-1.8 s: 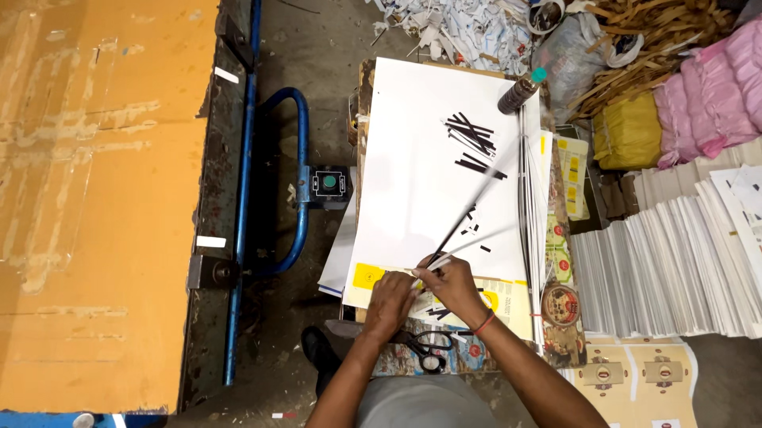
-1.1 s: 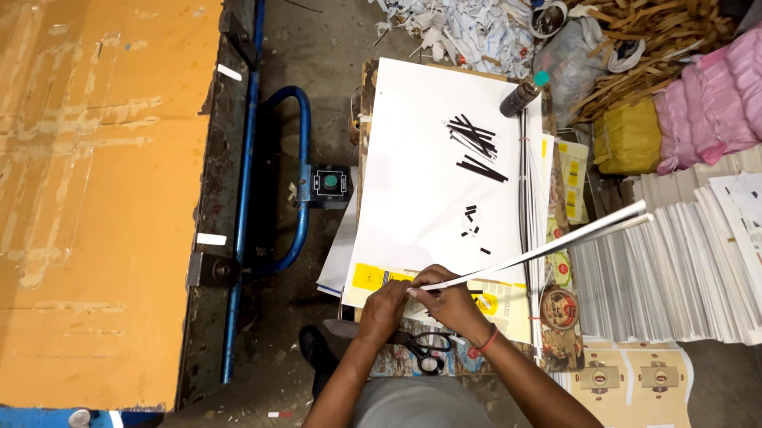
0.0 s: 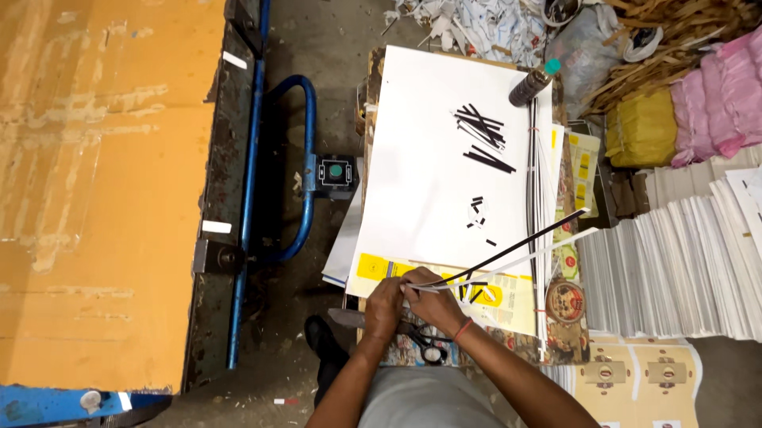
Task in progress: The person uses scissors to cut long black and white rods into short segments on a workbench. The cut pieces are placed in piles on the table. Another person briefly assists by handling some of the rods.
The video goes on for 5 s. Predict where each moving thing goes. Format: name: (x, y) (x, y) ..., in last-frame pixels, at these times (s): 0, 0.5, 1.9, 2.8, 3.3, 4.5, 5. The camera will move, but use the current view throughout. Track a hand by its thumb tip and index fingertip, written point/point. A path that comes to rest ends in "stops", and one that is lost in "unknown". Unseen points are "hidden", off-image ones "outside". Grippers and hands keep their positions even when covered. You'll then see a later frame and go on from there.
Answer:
bunch of long black and white rods: (500, 257) (608, 256) (576, 260) (570, 236) (549, 235) (528, 247) (500, 273)
short black rod piece: hidden (422, 283) (410, 264) (414, 266) (415, 276) hidden hidden
left hand: (399, 289)/(401, 277) (413, 290)/(415, 284) (416, 287)/(418, 272) (407, 275)/(410, 270) (409, 279)/(407, 272) (407, 289)/(409, 264) (403, 291)/(404, 261)
right hand: (403, 286)/(405, 280) (446, 265)/(448, 260) (442, 269)/(444, 265) (437, 274)/(439, 269) (420, 278)/(421, 273) (414, 283)/(414, 277) (412, 284)/(412, 280)

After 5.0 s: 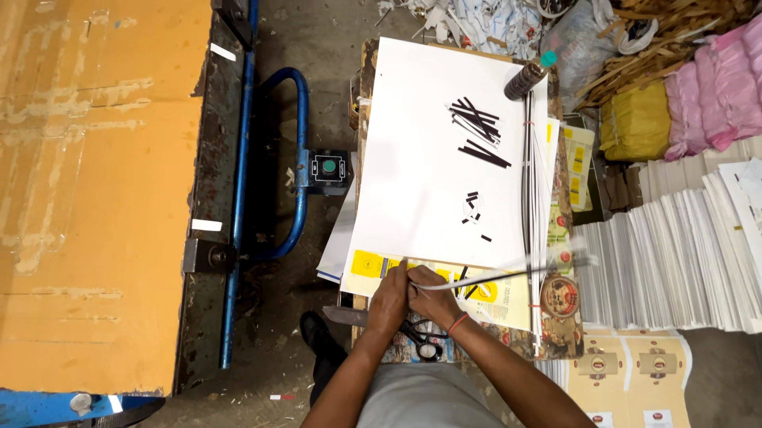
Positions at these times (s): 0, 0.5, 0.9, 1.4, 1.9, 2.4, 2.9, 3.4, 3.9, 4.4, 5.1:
bunch of long black and white rods: (500, 273) (469, 185) (428, 217) (431, 217) (436, 223) (439, 230) (445, 234) (461, 200) stops
large black-handled scissors: (407, 329) (407, 329) (407, 329) (407, 324) (440, 339) (407, 314) (403, 316) (411, 311) (397, 308) (419, 311) (419, 311)
short black rod piece: hidden (389, 296) (376, 294) (370, 295) (373, 297) (377, 298) (376, 300) (374, 302) (384, 287) hidden hidden
left hand: (400, 290)/(402, 260) (377, 300)/(386, 299) (372, 301)/(374, 300) (366, 302)/(368, 301) (369, 306)/(371, 305) (370, 306)/(372, 303) (370, 305)/(373, 303) (368, 306)/(371, 304) (379, 293)/(381, 294) (430, 276)/(431, 272) (418, 280)/(420, 274)
right hand: (410, 283)/(410, 279) (392, 289)/(393, 286) (429, 316)/(428, 299) (440, 346)/(421, 322) (458, 371)/(459, 374) (414, 337)/(428, 344) (409, 350)/(421, 348) (421, 344)/(436, 339) (423, 331)/(411, 305) (477, 318)/(484, 299) (466, 307)/(466, 300)

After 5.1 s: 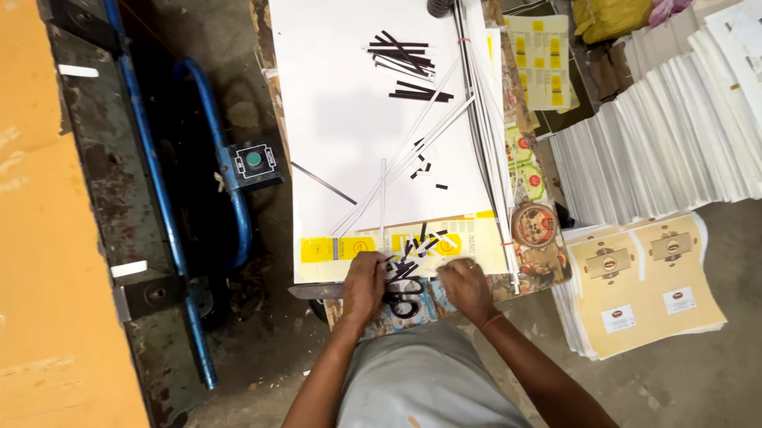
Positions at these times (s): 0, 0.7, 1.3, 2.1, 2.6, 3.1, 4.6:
bunch of long black and white rods: (402, 164) (402, 164) (402, 164) (407, 146) (399, 150) (378, 189) (446, 247)
medium-length black rod: (324, 183) (324, 183) (365, 184) hidden hidden hidden hidden
left hand: (380, 265)/(381, 259) (340, 221)/(329, 203) (380, 217)/(367, 192) (360, 215)/(360, 212) (362, 219)/(360, 212) (374, 260)/(384, 264) (372, 265)/(370, 255)
right hand: (440, 276)/(437, 270) (437, 254)/(437, 248) (440, 255)/(440, 249) (440, 253)/(440, 248) (442, 252)/(443, 244) (396, 251)/(392, 235) (372, 264)/(371, 258)

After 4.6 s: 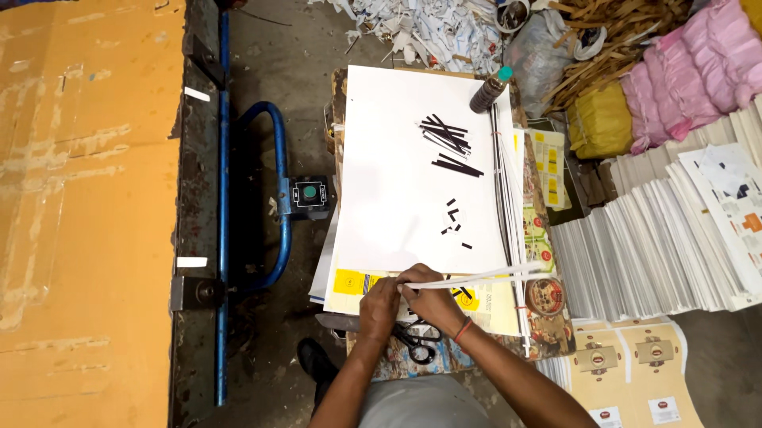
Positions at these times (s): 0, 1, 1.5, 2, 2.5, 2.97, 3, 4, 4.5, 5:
bunch of long black and white rods: (470, 279) (450, 273) (429, 245) (376, 220) (373, 220) (369, 223) (366, 222) (382, 223) (377, 220) (488, 248)
left hand: (396, 290)/(395, 280) (398, 290)/(399, 281) (399, 290)/(404, 287) (381, 291)/(389, 294) (381, 289)/(389, 295) (378, 289)/(386, 293) (378, 289)/(386, 293) (402, 293)/(409, 293) (410, 299)/(414, 299) (401, 300)/(403, 290)
right hand: (400, 286)/(400, 282) (399, 285)/(398, 280) (404, 274)/(401, 272) (471, 299)/(471, 296) (457, 289)/(461, 288) (462, 301)/(458, 291) (465, 303)/(460, 292) (409, 311)/(410, 305) (413, 313)/(417, 307) (405, 285)/(407, 274)

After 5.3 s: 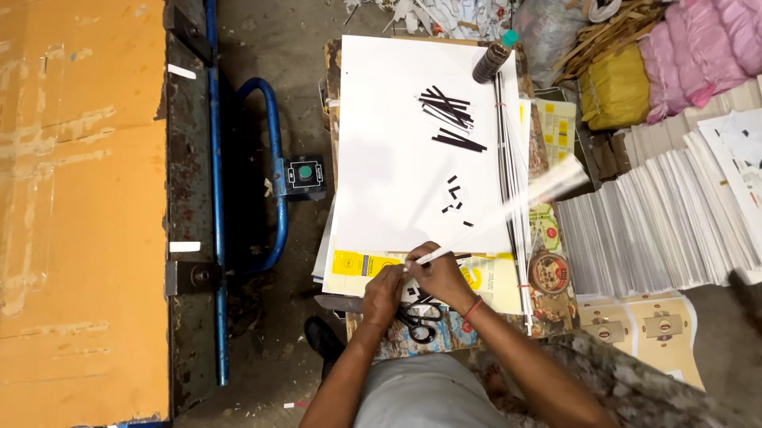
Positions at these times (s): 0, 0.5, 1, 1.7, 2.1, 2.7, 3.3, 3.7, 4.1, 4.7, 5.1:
bunch of long black and white rods: (494, 218) (481, 243) (387, 312) (373, 297) (429, 201) (396, 175) (408, 181) (406, 195) (402, 184) (399, 175) (392, 181)
large black-handled scissors: (404, 315) (404, 315) (404, 315) (404, 315) (404, 315) (404, 315) (404, 315) (404, 315) (396, 317) (405, 328) (461, 312)
left hand: (401, 278)/(403, 268) (402, 278)/(397, 254) (386, 278)/(385, 254) (374, 290)/(375, 272) (379, 279)/(393, 285) (384, 282)/(392, 286) (386, 283)/(395, 288) (381, 272)/(387, 277) (378, 256)/(384, 262) (368, 250)/(374, 258) (370, 252)/(374, 259)
right hand: (407, 266)/(410, 263) (408, 273)/(408, 268) (392, 278)/(398, 275) (403, 276)/(399, 269) (393, 276)/(393, 272) (388, 276)/(389, 275) (391, 277)/(388, 273) (413, 272)/(413, 262) (427, 339)/(413, 318) (415, 356)/(429, 348) (486, 338)/(478, 330)

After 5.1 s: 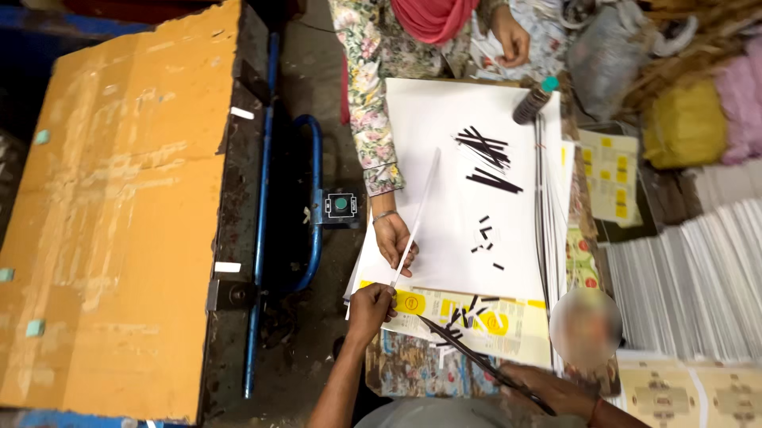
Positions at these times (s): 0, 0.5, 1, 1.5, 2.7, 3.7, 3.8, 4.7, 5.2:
large black-handled scissors: (479, 359) (437, 301) (422, 290) (418, 299) (434, 359) stops
left hand: (391, 288)/(394, 295) (392, 288)/(393, 291) (389, 286)/(390, 295) (388, 288)/(390, 296) (456, 330)/(449, 311) (394, 288)/(401, 296) stops
right hand: (503, 391)/(495, 381) (452, 318)/(462, 328) (432, 304)/(450, 313) (432, 323)/(445, 321) (491, 310)/(492, 303) (410, 270)/(409, 265) (410, 270)/(410, 265) (415, 271)/(413, 264) (479, 290)/(481, 290)

